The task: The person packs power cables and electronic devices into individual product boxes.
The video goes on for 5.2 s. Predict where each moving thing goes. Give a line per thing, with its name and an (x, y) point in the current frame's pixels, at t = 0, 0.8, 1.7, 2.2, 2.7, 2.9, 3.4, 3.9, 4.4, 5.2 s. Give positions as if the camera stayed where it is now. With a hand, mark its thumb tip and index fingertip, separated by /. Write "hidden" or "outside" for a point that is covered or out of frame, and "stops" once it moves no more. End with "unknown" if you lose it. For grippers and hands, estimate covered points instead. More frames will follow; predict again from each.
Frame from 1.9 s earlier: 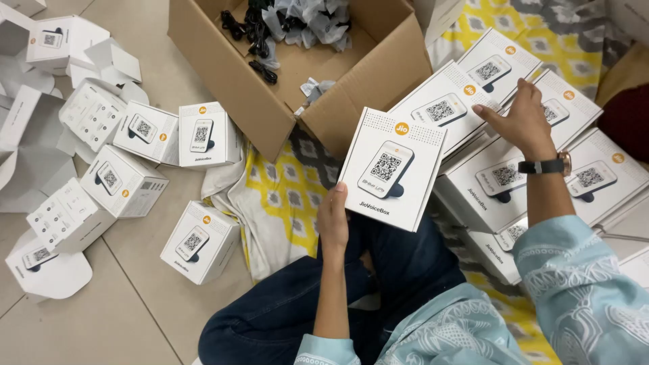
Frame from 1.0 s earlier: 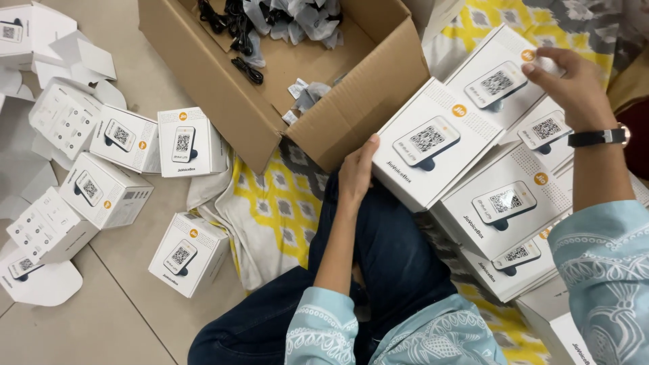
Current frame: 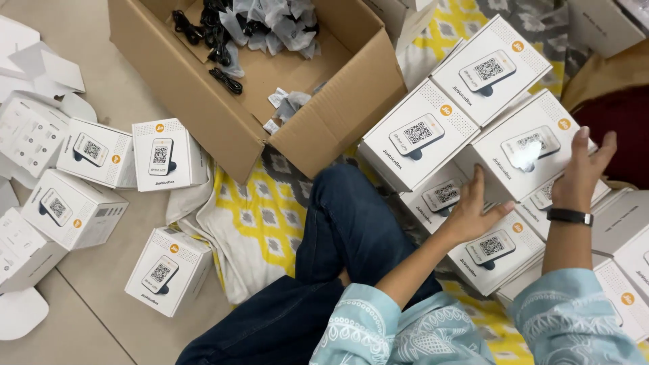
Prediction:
white JioVoiceBox box: (168, 271) (159, 267) (210, 251) (250, 228) (251, 228) (253, 225) (252, 237) (232, 256) (243, 252) (247, 241)
left hand: (512, 208)/(475, 169) (165, 272)/(134, 279) (192, 274)/(205, 260) (266, 258)/(262, 255) (261, 259)/(272, 256) (261, 258)/(270, 258) (258, 269)/(256, 265) (245, 281)/(265, 267) (247, 286)/(273, 279) (244, 235)/(230, 223)
right hand: (586, 131)/(613, 130) (258, 255)/(252, 238) (229, 223)/(234, 211) (263, 232)/(271, 223) (261, 230)/(273, 218) (263, 224)/(272, 218) (263, 220)/(274, 218) (299, 220)/(292, 222) (287, 269)/(284, 266) (266, 264)/(267, 256)

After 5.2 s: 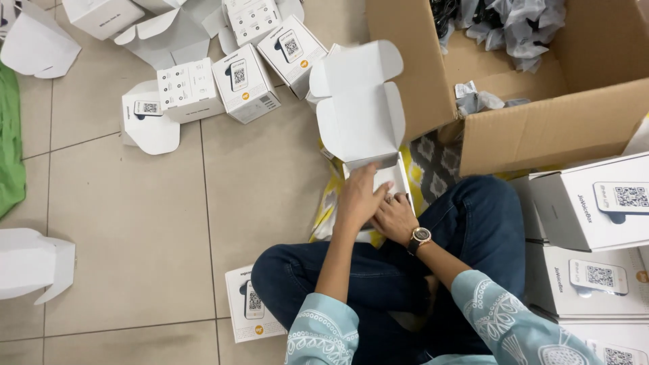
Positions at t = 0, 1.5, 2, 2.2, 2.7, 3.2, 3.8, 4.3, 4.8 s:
white JioVoiceBox box: (375, 185) (374, 181) (372, 183) (373, 181) (372, 183) (363, 190) stops
coiled black power cable: hidden hidden hidden hidden hidden (429, 36) (416, 46) (412, 65) (414, 60)
left hand: (387, 176)/(374, 160) (381, 203)/(385, 194) (378, 207)/(375, 204) (383, 205)/(380, 200) (403, 182)/(408, 163) (477, 94)/(448, 110) (473, 98)/(460, 105) stops
right hand: (369, 215)/(374, 209) (376, 227)/(387, 224) (371, 237)/(387, 226) (373, 236)/(387, 226) (369, 235)/(373, 217) (468, 143)/(458, 142) (421, 67)/(420, 62) (418, 81)/(431, 77) (410, 65)/(410, 69)

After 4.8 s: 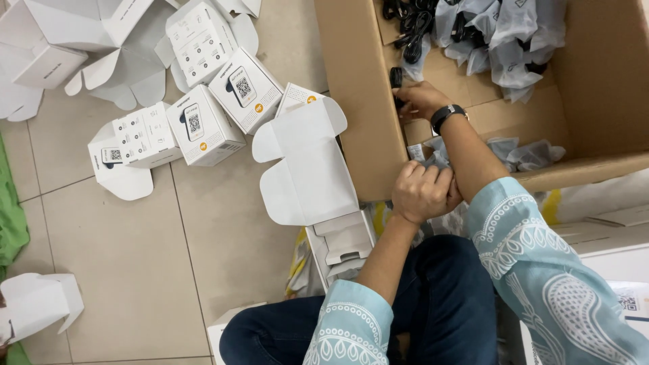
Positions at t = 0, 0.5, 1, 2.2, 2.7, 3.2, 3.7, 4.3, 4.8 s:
coiled black power cable: (398, 87) (422, 57) (432, 141) (454, 79) (436, 249) outside outside outside (429, 351)
power adapter in translucent plastic wrap: hidden hidden (446, 154) (445, 119) (401, 269) outside outside outside (371, 333)
left hand: (457, 177)/(443, 183) (457, 178)/(445, 176) (459, 180)/(443, 183) (461, 181)/(446, 184) (386, 257)/(387, 247) outside/(348, 352) outside outside outside/(341, 343)
right hand: (394, 90)/(395, 94) (425, 79)/(431, 68) (444, 149)/(446, 139) (432, 103)/(464, 100) (413, 248)/(408, 242) outside/(371, 364) outside outside (389, 342)/(403, 318)

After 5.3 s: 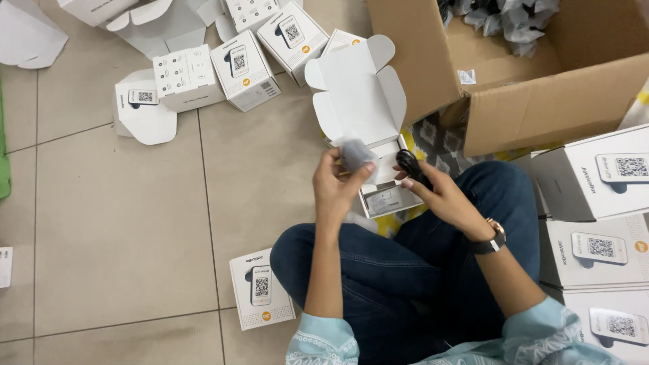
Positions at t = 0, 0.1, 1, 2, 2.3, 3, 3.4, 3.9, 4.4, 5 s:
white JioVoiceBox box: (383, 177) (383, 177) (376, 170) (376, 169) (374, 168) (373, 167) (377, 165) (380, 166) (378, 165) (387, 169)
coiled black power cable: (412, 167) (394, 167) (390, 163) (389, 159) (388, 158) hidden hidden hidden hidden hidden
power adapter in translucent plastic wrap: (356, 156) (330, 152) (378, 166) (375, 161) (375, 162) hidden hidden hidden hidden hidden
left hand: (372, 166)/(350, 152) (344, 158)/(326, 151) (383, 177)/(374, 160) (378, 171)/(363, 159) (381, 173)/(363, 159) (376, 156)/(367, 158) (377, 173)/(374, 146) (364, 131)/(334, 123) (384, 171)/(344, 150) (387, 199)/(377, 190)
right hand: (405, 184)/(397, 169) (395, 178)/(392, 161) (400, 175)/(396, 147) (399, 175)/(397, 148) (395, 172)/(396, 145) (391, 190)/(401, 140) (397, 179)/(406, 140) (401, 180)/(403, 142) (402, 162)/(433, 140) (410, 184)/(414, 173)

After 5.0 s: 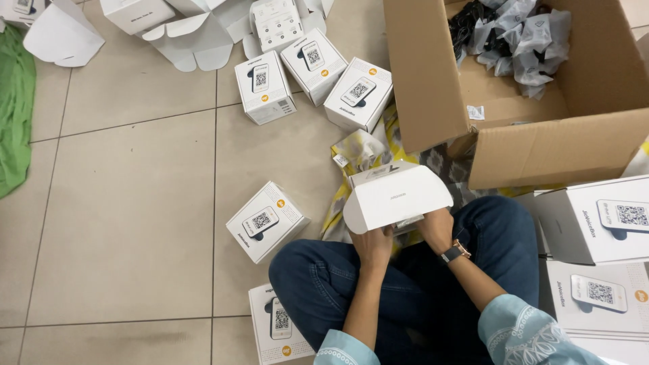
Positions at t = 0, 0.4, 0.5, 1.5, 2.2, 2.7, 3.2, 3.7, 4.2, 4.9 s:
white JioVoiceBox box: (393, 198) (392, 198) (391, 198) (389, 188) (380, 199) (381, 196) (382, 196) (379, 190) (377, 175) (387, 164)
left hand: (391, 227)/(382, 216) (386, 221)/(380, 215) (386, 221)/(380, 215) (396, 208)/(386, 205) (385, 218)/(377, 208) (386, 223)/(378, 216) (389, 225)/(369, 208) (386, 215)/(363, 202) (384, 217)/(357, 203) (371, 201)/(357, 192)
right hand: (415, 214)/(420, 204) (422, 214)/(422, 209) (420, 217)/(421, 210) (409, 223)/(401, 225) (391, 201)/(409, 216) (394, 200)/(410, 216) (398, 202)/(414, 206) (396, 203)/(411, 198) (397, 209)/(406, 195) (421, 199)/(421, 182)

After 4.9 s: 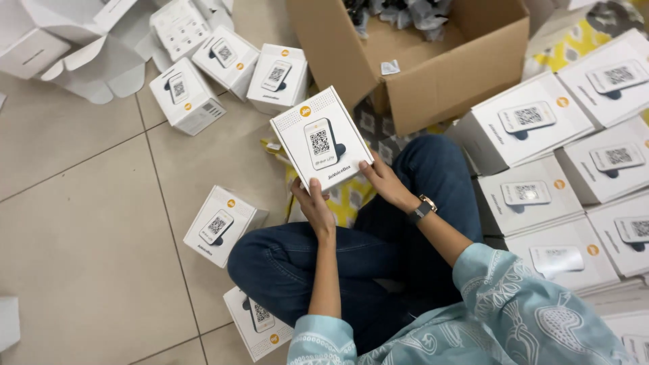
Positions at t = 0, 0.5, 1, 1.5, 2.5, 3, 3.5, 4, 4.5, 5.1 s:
white JioVoiceBox box: (321, 140) outside (635, 156) outside hidden hidden hidden hidden hidden hidden
white JioVoiceBox box: (223, 226) (223, 226) (223, 226) (223, 226) (234, 218) (311, 160) (339, 161) (338, 163) (336, 170) (336, 170)
left hand: (314, 179)/(304, 175) (570, 190)/(543, 147) (591, 197)/(575, 156) (563, 208)/(565, 196) (223, 238)/(227, 247) (295, 184)/(256, 160) (309, 167)/(302, 171) (306, 170)/(299, 174) (305, 172)/(305, 183) (309, 175)/(305, 189)
right hand: (362, 164)/(360, 148) (616, 225)/(608, 198) (621, 194)/(609, 202) (646, 191)/outside (255, 208)/(258, 196) (349, 153)/(336, 158) (370, 160)/(359, 166) stops

